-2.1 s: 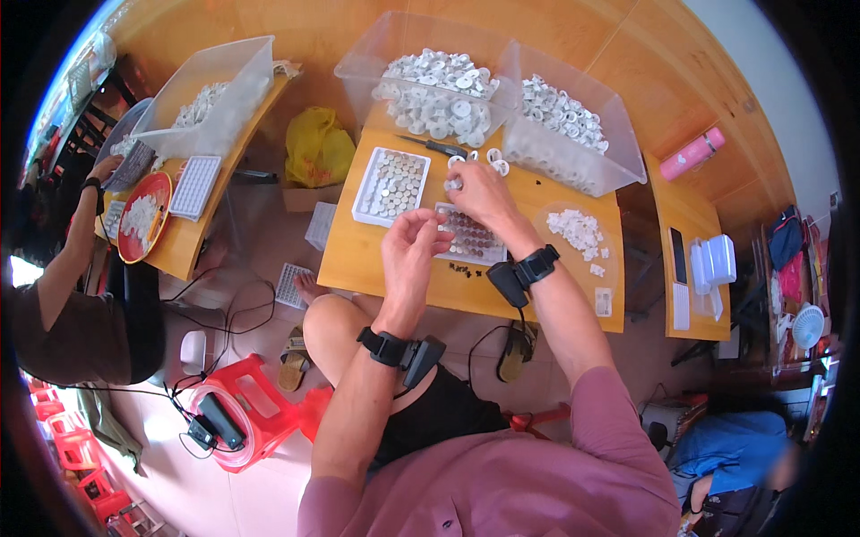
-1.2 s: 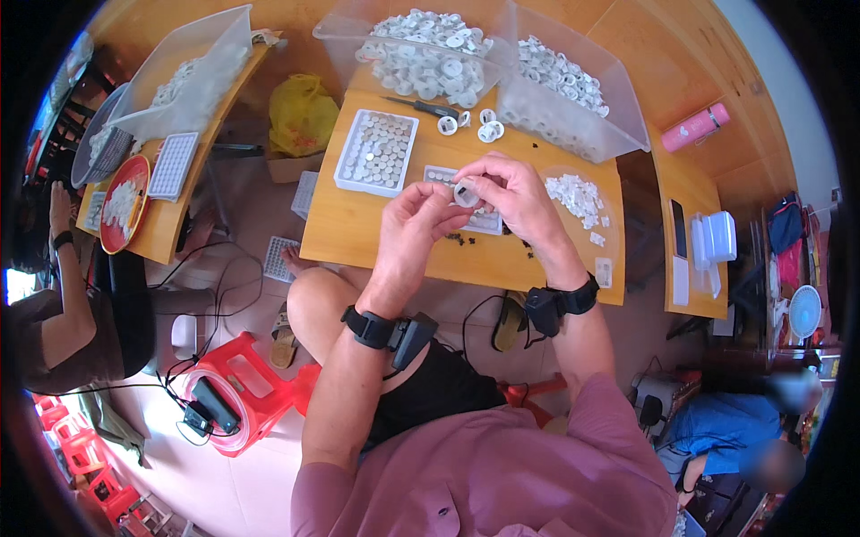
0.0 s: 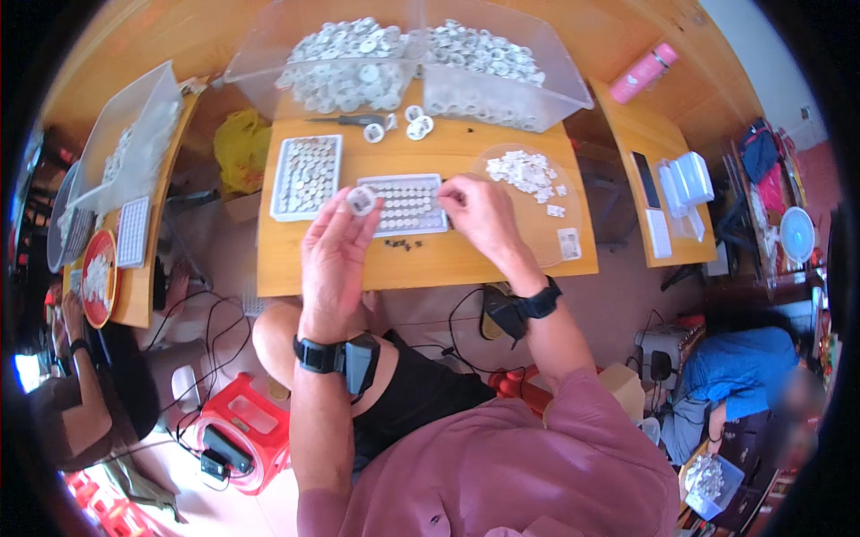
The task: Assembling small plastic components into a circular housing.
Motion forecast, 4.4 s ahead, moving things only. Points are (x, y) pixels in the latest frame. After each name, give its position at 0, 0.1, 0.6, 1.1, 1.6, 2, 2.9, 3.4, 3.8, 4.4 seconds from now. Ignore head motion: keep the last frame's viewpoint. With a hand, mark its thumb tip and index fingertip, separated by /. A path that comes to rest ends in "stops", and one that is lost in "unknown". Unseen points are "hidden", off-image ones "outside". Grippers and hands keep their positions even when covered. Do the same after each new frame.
round white plastic housing: (360, 200) (376, 200) (381, 208) (390, 212) (371, 202) (376, 202) (388, 207) (384, 211) (388, 213) (398, 216)
silver button cell battery: hidden (435, 197) (385, 208) (391, 210) hidden hidden hidden hidden hidden hidden
left hand: (340, 207)/(351, 189) (356, 205)/(368, 190) (362, 209)/(376, 195) (368, 209)/(382, 197) (352, 203)/(364, 192) (355, 204)/(368, 193) (368, 205)/(383, 194) (366, 208)/(377, 198) (370, 211)/(382, 203) (380, 211)/(394, 203)
right hand: (446, 200)/(447, 197) (443, 200)/(443, 195) (395, 209)/(392, 203) (399, 208)/(400, 204) (449, 179)/(450, 175) (440, 205)/(441, 203) (401, 204)/(402, 200) (395, 211)/(395, 211) (399, 210)/(397, 206) (406, 210)/(403, 203)

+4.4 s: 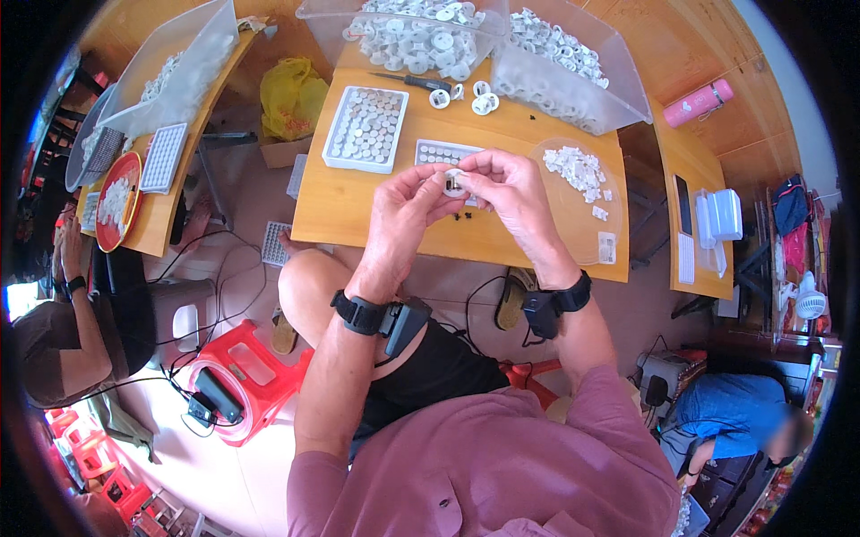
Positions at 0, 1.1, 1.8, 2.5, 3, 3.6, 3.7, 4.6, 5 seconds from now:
round white plastic housing: (456, 183) (420, 168) (434, 173) (456, 185) (470, 203) (467, 199) (467, 193) stops
small white plastic insert: (599, 212) (599, 212) (595, 210) (555, 198) (500, 211) (477, 186) (483, 175) (475, 192) (473, 190)
left hand: (439, 174)/(452, 170) (414, 161)/(415, 150) (424, 171)/(432, 156) (442, 181)/(454, 170) (465, 197)/(472, 194) (462, 186)/(471, 192) (454, 179)/(470, 182) (455, 183)/(471, 177) unknown
right hand: (465, 178)/(462, 172) outside (601, 220)/(598, 206) (568, 203)/(569, 200) (520, 212)/(520, 207) (482, 192)/(480, 187) (492, 180)/(489, 172) (484, 191)/(483, 183) (481, 190)/(480, 182)

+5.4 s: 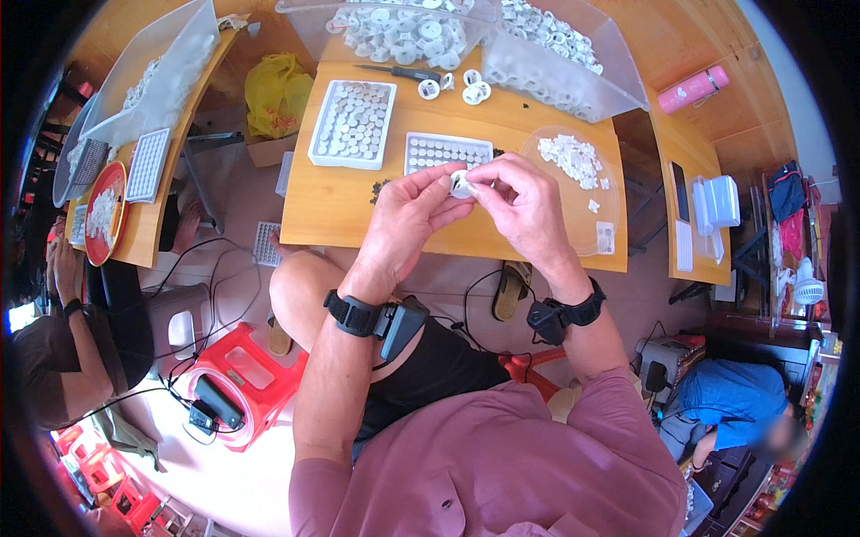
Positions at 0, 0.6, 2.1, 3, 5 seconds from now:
round white plastic housing: (429, 89) (429, 89) (429, 89) (429, 89) (434, 118)
left hand: (446, 176)/(461, 170) (450, 173)/(460, 168) (452, 186)/(456, 168) (448, 183)/(445, 164) (407, 151)/(406, 140)
right hand: (477, 186)/(475, 178) (471, 186)/(472, 179) (463, 184)/(463, 177) (468, 184)/(473, 177) (441, 114)/(444, 112)

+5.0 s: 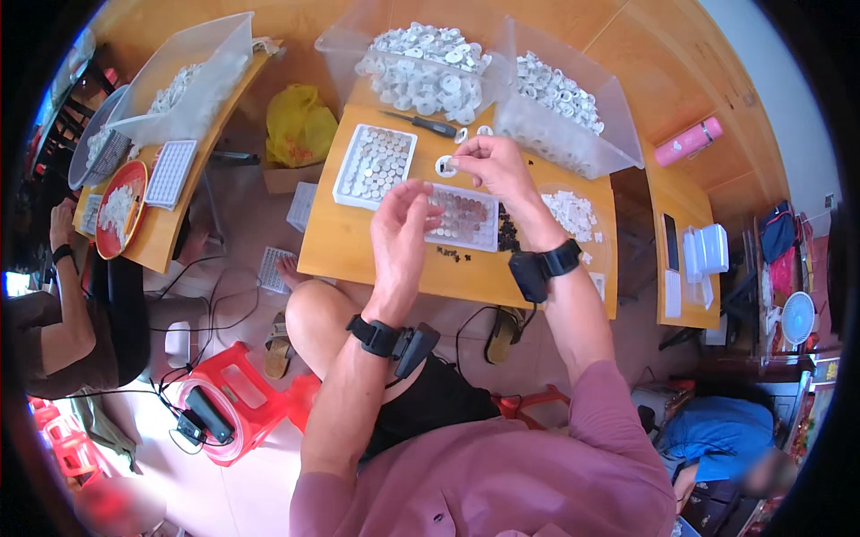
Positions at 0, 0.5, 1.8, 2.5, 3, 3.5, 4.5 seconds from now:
round white plastic housing: (446, 165) (447, 195) (438, 197) (449, 202) (453, 207) (453, 210) (439, 198)
silver button cell battery: hidden hidden hidden (479, 214) (457, 206) (455, 207) hidden
left hand: (421, 194)/(419, 183) (430, 194)/(441, 178) (421, 195)/(430, 181) (430, 200)/(443, 187) (438, 205)/(448, 191) (438, 207)/(448, 195) (422, 197)/(431, 183)
right hand: (452, 161)/(454, 159) (459, 183)/(458, 188) (477, 230)/(474, 225) (485, 219)/(485, 212) (467, 211)/(468, 207) (464, 208)/(465, 206) (469, 228)/(468, 226)

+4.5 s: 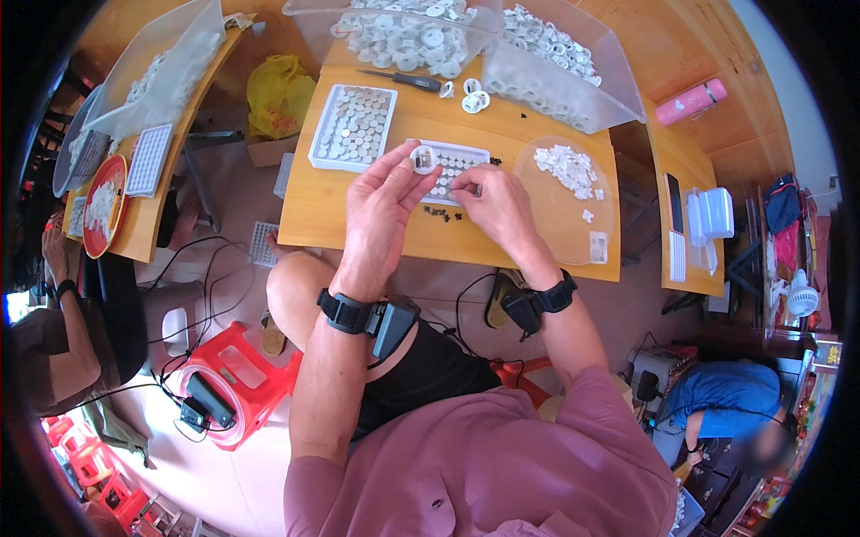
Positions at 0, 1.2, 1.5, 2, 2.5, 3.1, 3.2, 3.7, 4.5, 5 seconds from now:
round white plastic housing: (423, 160) (436, 168) (438, 171) (439, 173) (436, 171) (410, 162) (410, 159) (418, 158) (415, 167) (424, 172)
left hand: (407, 161)/(417, 146) (420, 168)/(431, 154) (422, 171)/(431, 157) (427, 171)/(435, 156) (431, 171)/(436, 157) (408, 159)/(413, 150) (398, 160)/(409, 144) (402, 160)/(410, 144) (401, 172)/(409, 151) (407, 175)/(417, 154)
right hand: (462, 192)/(461, 191) (452, 176)/(454, 175) (452, 177)/(452, 174) (453, 170)/(454, 167) (469, 168)/(464, 164) (499, 178)/(497, 175) (502, 180)/(502, 176) (524, 193)/(521, 188) (598, 217)/(599, 209) (579, 214)/(582, 203)

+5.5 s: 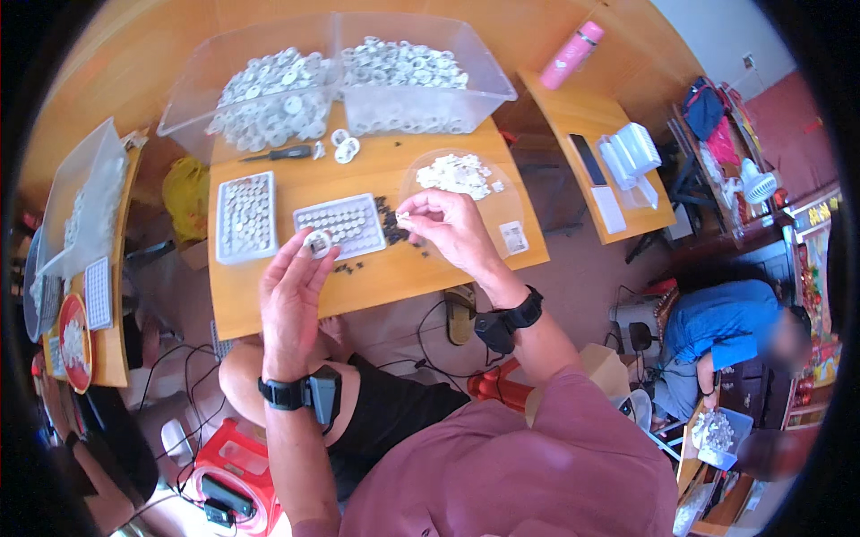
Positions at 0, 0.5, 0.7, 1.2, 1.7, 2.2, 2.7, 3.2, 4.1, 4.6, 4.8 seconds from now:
round white plastic housing: (317, 243) (334, 238) (332, 240) (331, 239) (335, 244) (339, 246) (336, 250) (337, 238) (326, 242) (324, 238) (278, 70)
small white plastic insert: (402, 217) (345, 235) (327, 238) (330, 237) hidden hidden hidden hidden hidden hidden hidden
left hand: (302, 251)/(309, 231) (319, 243)/(330, 225) (319, 241)/(332, 223) unknown
right hand: (407, 221)/(402, 216) (355, 231)/(348, 225) (342, 236)/(337, 230) (346, 232)/(342, 225) (350, 243)/(341, 235) (352, 240)/(348, 232) (346, 244)/(343, 239) (351, 231)/(350, 226) (348, 244)/(349, 236) (340, 228)/(337, 221) (334, 85)/(331, 77)

